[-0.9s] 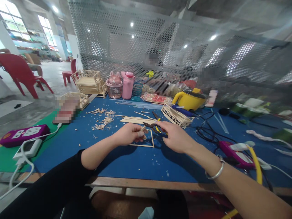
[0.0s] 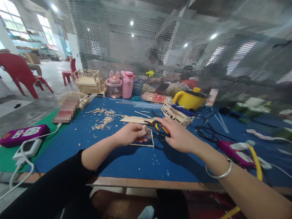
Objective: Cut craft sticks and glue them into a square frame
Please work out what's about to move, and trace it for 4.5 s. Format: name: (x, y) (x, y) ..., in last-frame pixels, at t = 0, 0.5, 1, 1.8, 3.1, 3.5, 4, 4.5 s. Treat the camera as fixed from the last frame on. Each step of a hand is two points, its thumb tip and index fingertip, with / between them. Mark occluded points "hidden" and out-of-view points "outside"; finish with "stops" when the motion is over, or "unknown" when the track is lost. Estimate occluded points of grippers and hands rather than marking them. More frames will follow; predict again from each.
black cutting pliers: (155, 125) (155, 127) (155, 126) (155, 126) (160, 134) (161, 124) (161, 124) (157, 124)
right hand: (168, 136)/(154, 120) (169, 137)/(155, 121) (170, 136)/(155, 121) (167, 134)/(157, 121) (168, 142)/(155, 138) (168, 145)/(155, 135) (172, 137)/(155, 121) (172, 135)/(156, 120)

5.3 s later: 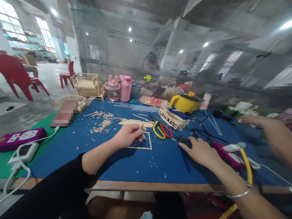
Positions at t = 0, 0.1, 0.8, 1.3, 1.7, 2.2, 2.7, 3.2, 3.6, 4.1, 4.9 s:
black cutting pliers: (184, 143) (191, 141) stops
scissors with red and yellow handles: (158, 126) (158, 126) (164, 119) (157, 127) (157, 126) (156, 127) (161, 123) (158, 123) (158, 123) (157, 124) (155, 129)
small bunch of short craft sticks: (141, 127) (141, 126) (141, 125) (141, 129) (142, 129) (142, 129) (140, 124) (146, 134) (145, 139) (143, 134) (142, 130)
left hand: (146, 131)/(145, 132) (146, 130)/(145, 131) (146, 128)/(145, 130) (147, 129)/(146, 132) (147, 130)/(145, 137) (148, 133)/(145, 139) (146, 127)/(145, 129) (153, 137)/(151, 144) (148, 132)/(151, 131) (151, 136)/(150, 133) (146, 130)/(145, 132)
right hand: (181, 141)/(188, 139) (177, 136)/(181, 131) (162, 128)/(159, 116) (163, 137)/(149, 123) (161, 136)/(150, 121) (161, 138)/(149, 121) (153, 128)/(152, 125) (147, 134)/(147, 124) (147, 134)/(146, 123) (149, 132)/(147, 122) (158, 136)/(147, 125)

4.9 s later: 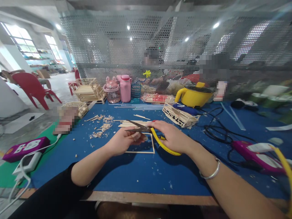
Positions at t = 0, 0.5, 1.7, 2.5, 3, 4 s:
right hand: (159, 138)/(145, 126) (160, 139)/(145, 125) (159, 136)/(146, 126) (156, 136)/(146, 127) (158, 138)/(147, 134) (156, 138)/(144, 128)

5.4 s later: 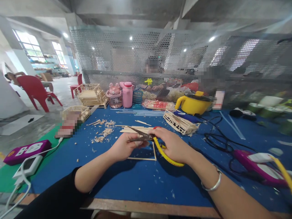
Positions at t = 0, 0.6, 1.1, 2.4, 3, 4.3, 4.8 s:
scissors with red and yellow handles: (154, 138) (154, 138) (153, 139) (163, 131) stops
small bunch of short craft sticks: (142, 137) (141, 138) (141, 138) (142, 145) (159, 152) (175, 161) (162, 158)
left hand: (146, 140)/(150, 140) (143, 140)/(148, 144) (147, 140)/(148, 141) (149, 149)/(144, 131) (143, 145)/(146, 136) (128, 138)/(131, 134) (128, 137)/(134, 132)
right hand: (160, 145)/(147, 135) (159, 143)/(148, 132) (155, 142)/(146, 134) (143, 144)/(144, 148) (160, 147)/(163, 150) (170, 156)/(174, 157) (164, 152)/(174, 154)

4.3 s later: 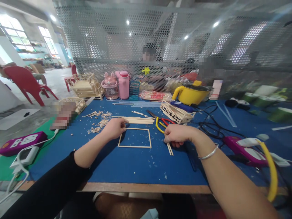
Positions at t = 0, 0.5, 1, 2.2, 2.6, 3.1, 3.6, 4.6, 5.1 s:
scissors with red and yellow handles: (159, 121) (159, 121) (159, 121) (159, 121) (159, 121) (159, 121) (159, 121) (158, 114) (149, 116)
small bunch of short craft sticks: (170, 148) (152, 145) stops
left hand: (124, 128)/(128, 124) (124, 127)/(130, 123) (123, 127)/(129, 127) (123, 128)/(125, 122) (123, 128)/(125, 121) (116, 122)/(119, 117) (120, 128)/(121, 122) (127, 128)/(129, 128) (126, 126)/(129, 129)
right hand: (165, 143)/(169, 144) (159, 140)/(169, 141) (147, 130)/(149, 131) (147, 130)/(147, 132) (146, 130)/(148, 131) (138, 129)/(137, 130) (142, 121)/(141, 120) (166, 122)/(157, 115) (157, 119)/(147, 117)

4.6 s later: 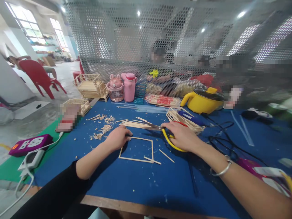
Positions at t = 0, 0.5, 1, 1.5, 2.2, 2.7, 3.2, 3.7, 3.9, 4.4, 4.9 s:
scissors with red and yellow handles: (163, 130) (154, 129) (149, 128) (147, 127) (143, 125) (142, 124) (152, 121) (154, 120) stops
left hand: (130, 138)/(131, 137) (129, 135)/(131, 138) (123, 146)/(124, 135) (122, 145)/(125, 144) (123, 145)/(125, 144) (122, 145)/(123, 142) (123, 145)/(123, 145) (117, 137)/(120, 137) (116, 136)/(119, 136) stops
right hand: (172, 135)/(162, 126) (162, 130)/(151, 126) (156, 128)/(146, 126) (153, 128)/(143, 126) (147, 124)/(140, 123) (143, 123)/(138, 123) (156, 121)/(148, 119) (139, 126)/(139, 128) (128, 138)/(129, 141) (121, 144)/(122, 141) (121, 156)/(119, 153)

